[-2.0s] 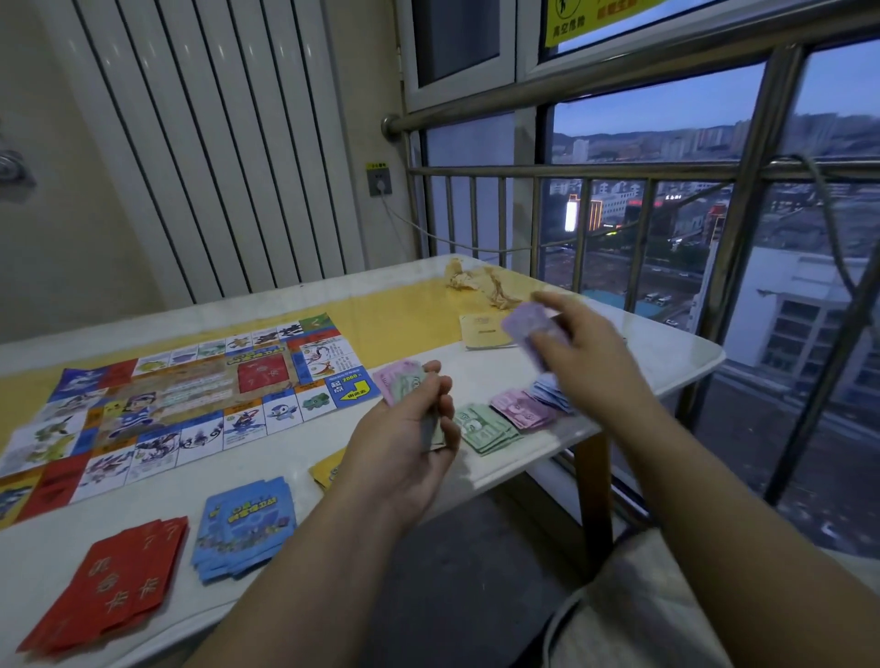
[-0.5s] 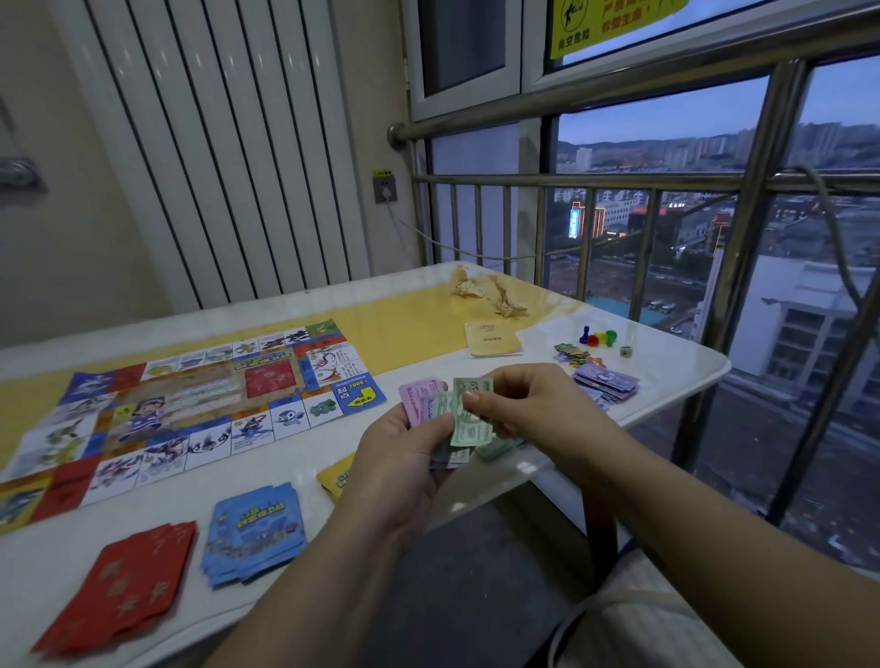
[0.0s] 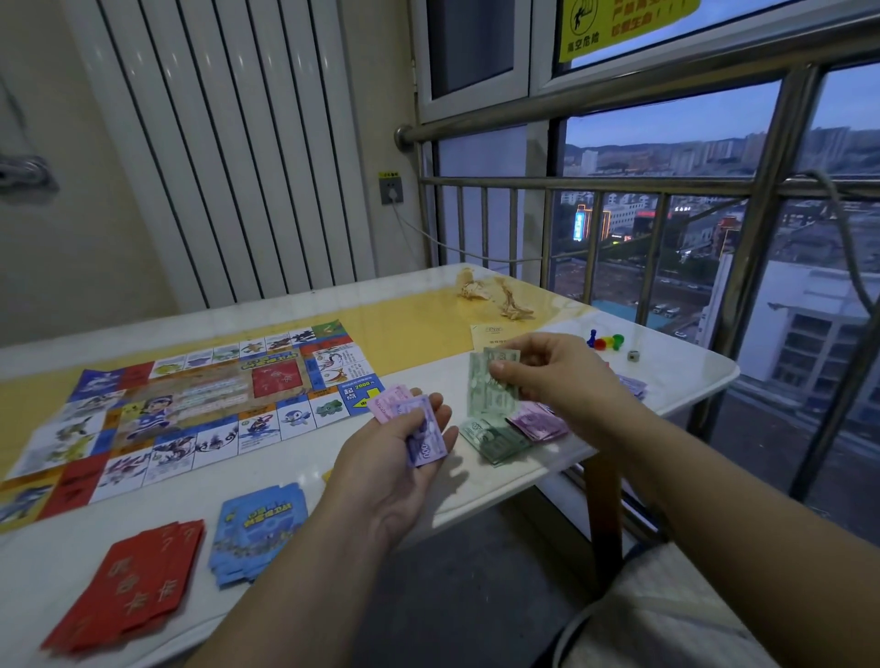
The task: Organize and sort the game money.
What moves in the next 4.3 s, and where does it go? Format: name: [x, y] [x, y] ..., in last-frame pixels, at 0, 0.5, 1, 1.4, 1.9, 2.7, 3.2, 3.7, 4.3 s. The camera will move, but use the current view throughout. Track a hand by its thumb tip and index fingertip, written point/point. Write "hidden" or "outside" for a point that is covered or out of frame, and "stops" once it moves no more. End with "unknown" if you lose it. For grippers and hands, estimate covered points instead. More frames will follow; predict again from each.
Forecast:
stack of mixed play money: [407, 416] [409, 420] [446, 402] [463, 401] [479, 396] [438, 399] [436, 398] [432, 398] [419, 394]
green play banknote: [492, 381] [503, 444] stops
purple play banknote: [424, 431] [424, 435] [486, 411] [604, 352] [621, 381] stops
bunch of pink play banknotes: hidden hidden [444, 398] [463, 401] [500, 402] [484, 401] [486, 407] [486, 407] [472, 408]
left hand: [426, 406]/[433, 388] [427, 429]/[441, 402] [464, 412]/[485, 387] [480, 406]/[494, 385] [510, 398]/[520, 381] [458, 396]/[474, 383] [460, 393]/[471, 384] [459, 393]/[467, 382] [454, 386]/[456, 383]
right hand: [488, 366]/[489, 357] [470, 382]/[472, 361] [472, 393]/[478, 403] [602, 330]/[593, 327] [492, 380]/[505, 389] [476, 387]/[475, 392] [476, 389]/[467, 399] stops

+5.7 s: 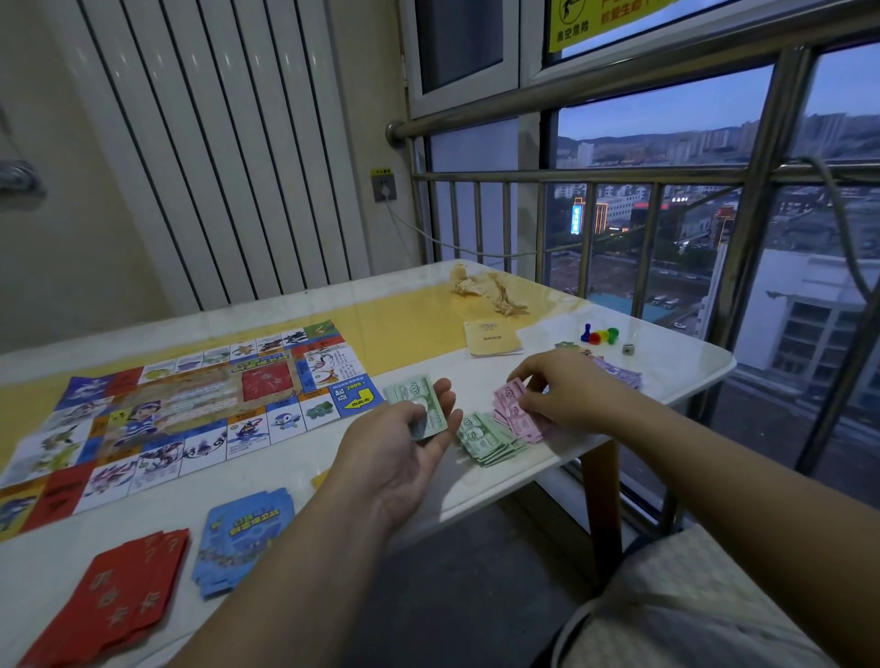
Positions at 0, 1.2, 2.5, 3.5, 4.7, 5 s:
stack of mixed play money: [415, 405] [410, 397] [391, 397] [418, 409] [416, 398] [411, 396]
bunch of green play banknotes: [415, 405] [442, 407] [443, 403] [487, 447] stops
bunch of blue play banknotes: hidden hidden [391, 394] [425, 407] [465, 409] [464, 404]
left hand: [431, 410]/[446, 389] [429, 392]/[445, 385] [423, 386]/[421, 379] [440, 407]/[449, 385] [433, 393]/[444, 380] [431, 389]/[443, 374]
right hand: [513, 390]/[500, 371] [443, 389]/[444, 400] [450, 388]/[444, 388] [432, 380]/[437, 382] [459, 391]/[450, 393] [455, 388]/[448, 387]

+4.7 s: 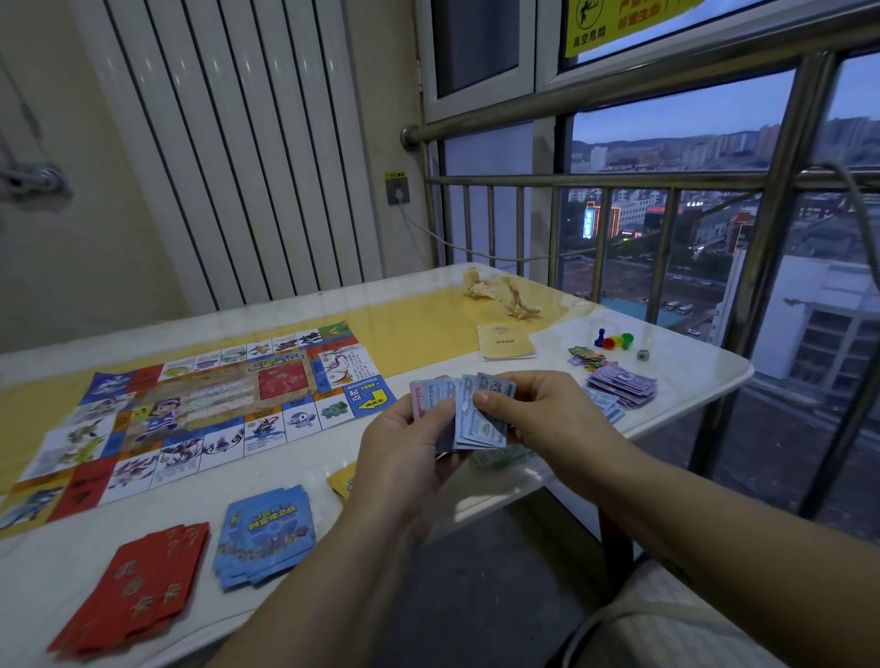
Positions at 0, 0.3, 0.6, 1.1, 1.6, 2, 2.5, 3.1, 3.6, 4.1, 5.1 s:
stack of mixed play money: [432, 399] [427, 397] [421, 401] [432, 404] [432, 403] [445, 414] [452, 410] [412, 403] [442, 399] [445, 400] [462, 395]
bunch of blue play banknotes: [480, 412] [479, 407] [478, 412] [486, 409] [519, 354] [565, 390] hidden hidden hidden hidden hidden
green play banknote: hidden hidden [427, 396] [435, 401] [431, 400] [446, 414] [480, 408] [485, 424] [501, 447] stops
pink play banknote: hidden hidden hidden hidden hidden hidden [449, 407] [417, 403] [485, 379] [538, 423] [538, 423]
blue play banknote: hidden hidden hidden hidden hidden hidden hidden [390, 400] [443, 399] [465, 403] [586, 400]
left hand: [449, 395]/[460, 382] [447, 391]/[459, 376] [451, 396]/[454, 380] [464, 392]/[469, 388] [469, 391]/[468, 388] [462, 412]/[471, 405] [489, 424]/[500, 399] [430, 403]/[436, 390] [452, 396]/[467, 390] [467, 401]/[477, 391] [479, 396]/[494, 387]
right hand: [474, 394]/[465, 395] [471, 390]/[463, 389] [470, 395]/[465, 393] [474, 392]/[470, 383] [526, 346]/[516, 318] [561, 374]/[558, 360] [489, 385]/[502, 393] [478, 410]/[479, 408] [490, 367]/[492, 369] [515, 373]/[521, 358] [568, 376]/[571, 356]

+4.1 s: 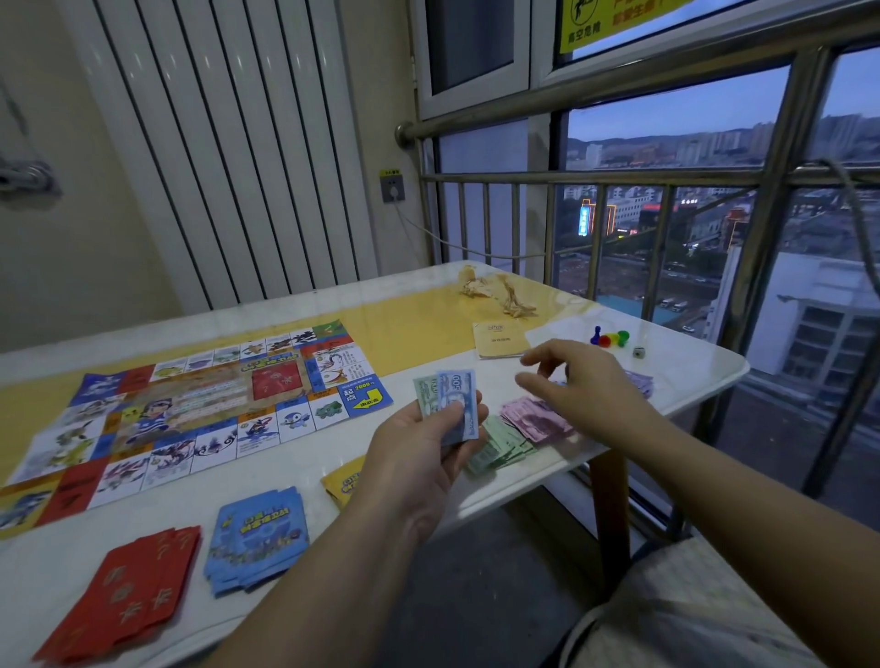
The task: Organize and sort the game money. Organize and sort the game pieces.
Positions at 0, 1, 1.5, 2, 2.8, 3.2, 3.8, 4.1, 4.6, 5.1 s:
stack of mixed play money: [440, 399] [457, 394] [467, 394] [451, 401] [484, 447] stops
blue play banknote: [461, 402] [578, 399] stops
left hand: [462, 400]/[472, 390] [475, 395]/[489, 386] [475, 396]/[504, 388] [443, 384]/[476, 392] [461, 418]/[444, 378] [488, 369]/[493, 342] [588, 359]/[600, 369] [589, 373]/[602, 382] [588, 368]/[603, 377] [557, 346]/[568, 355]
right hand: [511, 372]/[516, 357] [564, 375]/[567, 354] [483, 378]/[490, 398] [469, 373]/[468, 382] [464, 406]/[465, 374] [593, 339]/[584, 334] [611, 347]/[606, 341] [603, 368]/[586, 344] [587, 357]/[573, 335] [580, 354]/[560, 319]

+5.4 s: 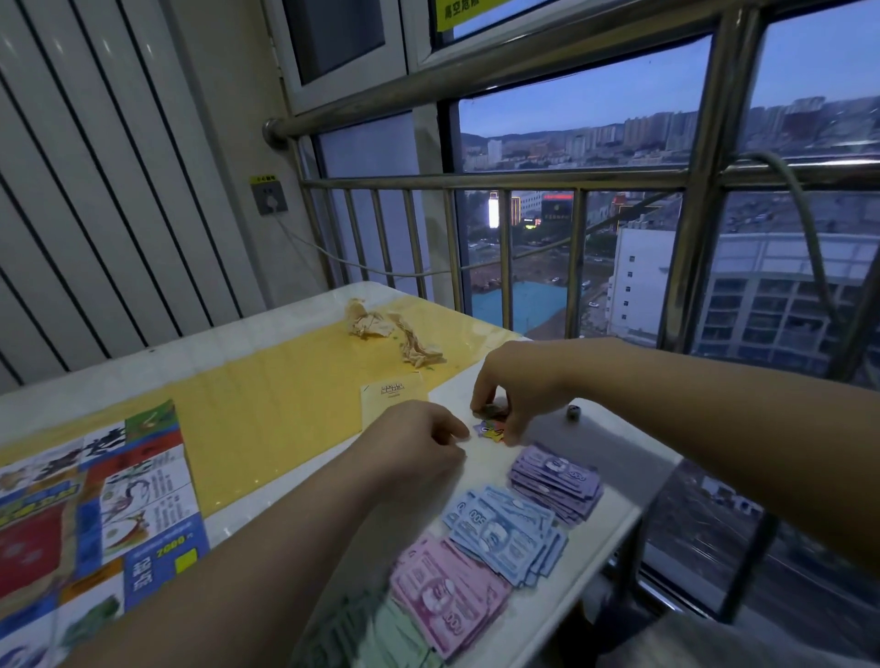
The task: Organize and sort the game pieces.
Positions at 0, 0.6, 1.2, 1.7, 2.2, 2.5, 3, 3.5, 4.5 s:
bunch of small colorful cardboard tokens: [490, 424] [479, 418] [482, 410] [485, 417] [484, 412] [481, 408] [468, 403] [438, 368] [374, 398]
left hand: [457, 437]/[473, 423] [473, 427]/[468, 416] [488, 420]/[474, 390] [465, 403]/[468, 391] [475, 412]/[478, 372] [472, 405]/[473, 388] [463, 415]/[478, 391] [435, 360]/[448, 360] [377, 382]/[388, 365]
right hand: [496, 443]/[466, 404] [478, 421]/[465, 405] [475, 422]/[473, 408] [482, 411]/[480, 414] [472, 412]/[468, 409] [471, 396]/[471, 407] [466, 399]/[455, 398] [440, 359]/[429, 355] [445, 382]/[441, 375]

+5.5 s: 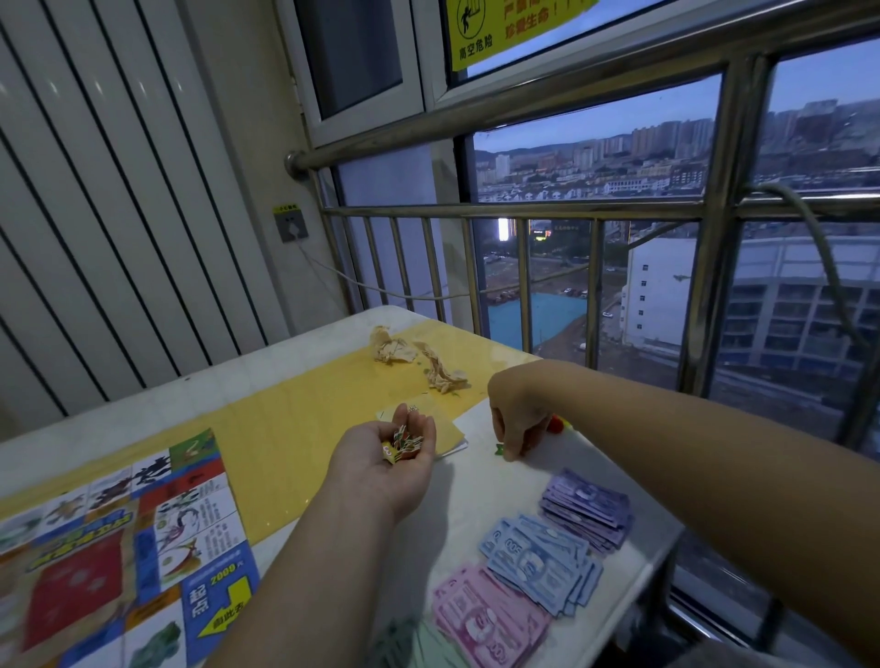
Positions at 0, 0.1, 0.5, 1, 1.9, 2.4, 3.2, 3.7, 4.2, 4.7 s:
bunch of small colorful cardboard tokens: [401, 443] [400, 443] [397, 441] [421, 443] [513, 471] [531, 499] outside outside outside outside
small star-shaped token: [503, 449] [502, 449] [498, 444] [554, 448] hidden hidden outside hidden hidden hidden
left hand: [411, 422]/[419, 403] [408, 421]/[418, 403] [403, 420]/[413, 399] [427, 422]/[438, 403] [524, 438]/[538, 419] [544, 460]/[558, 442] outside outside outside outside
right hand: [501, 456]/[506, 429] [500, 454]/[504, 428] [496, 450]/[483, 442] [571, 448]/[576, 463] [688, 524]/[641, 509] [702, 521]/[675, 518] outside outside outside outside

